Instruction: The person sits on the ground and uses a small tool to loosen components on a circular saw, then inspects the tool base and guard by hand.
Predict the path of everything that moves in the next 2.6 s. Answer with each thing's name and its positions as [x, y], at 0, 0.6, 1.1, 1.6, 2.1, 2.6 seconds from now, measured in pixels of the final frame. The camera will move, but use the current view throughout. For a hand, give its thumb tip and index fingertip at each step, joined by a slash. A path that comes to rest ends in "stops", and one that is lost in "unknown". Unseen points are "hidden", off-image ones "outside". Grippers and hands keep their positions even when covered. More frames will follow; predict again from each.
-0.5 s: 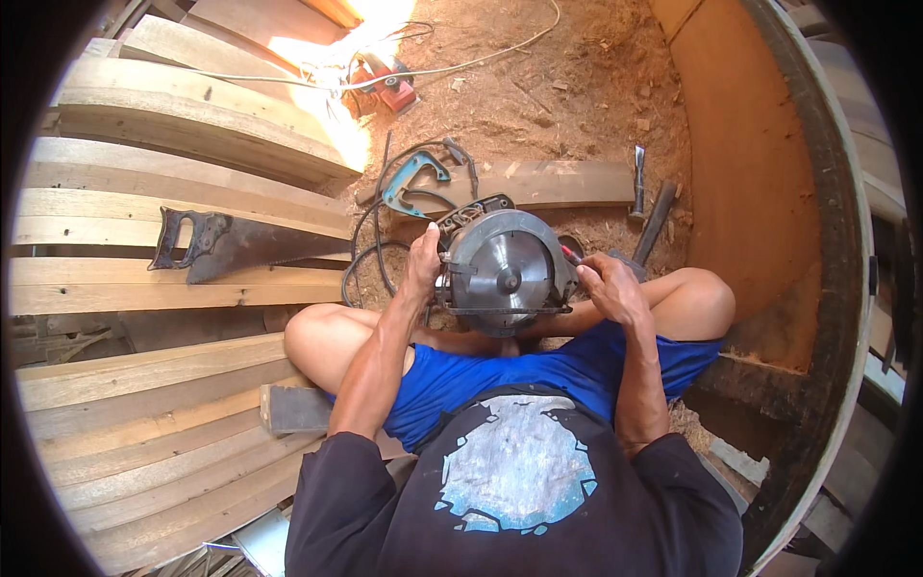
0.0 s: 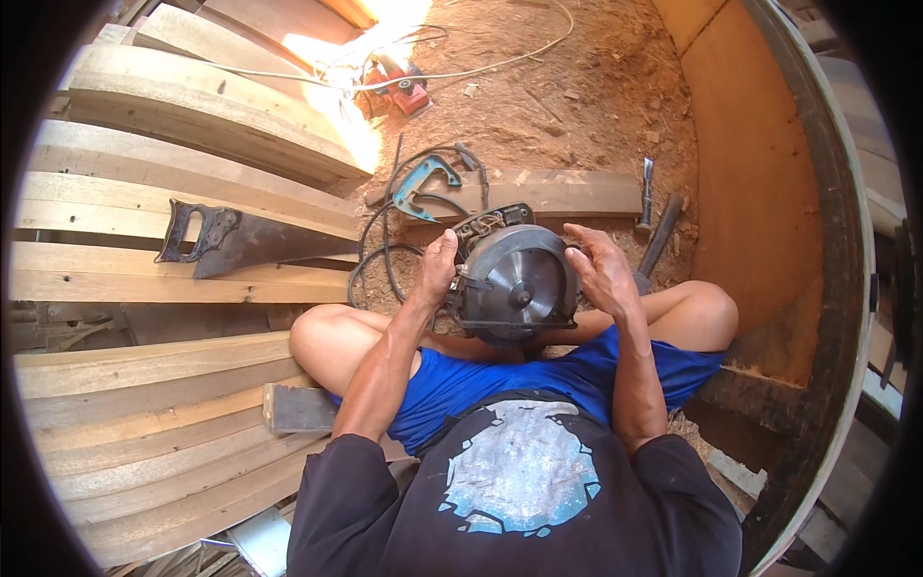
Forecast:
circular saw with grey blade guard: [515, 278] [515, 280] [515, 284] [514, 285] [502, 288] [501, 291]
left hand: [450, 230]/[474, 237] [453, 230]/[476, 238] [456, 234]/[477, 249] [459, 236]/[481, 252] [457, 237]/[464, 253] [470, 238]/[469, 255]
right hand: [573, 249]/[573, 228] [566, 254]/[562, 234] [571, 263]/[564, 250] [562, 263]/[557, 253] [549, 286]/[542, 271] [549, 297]/[544, 287]

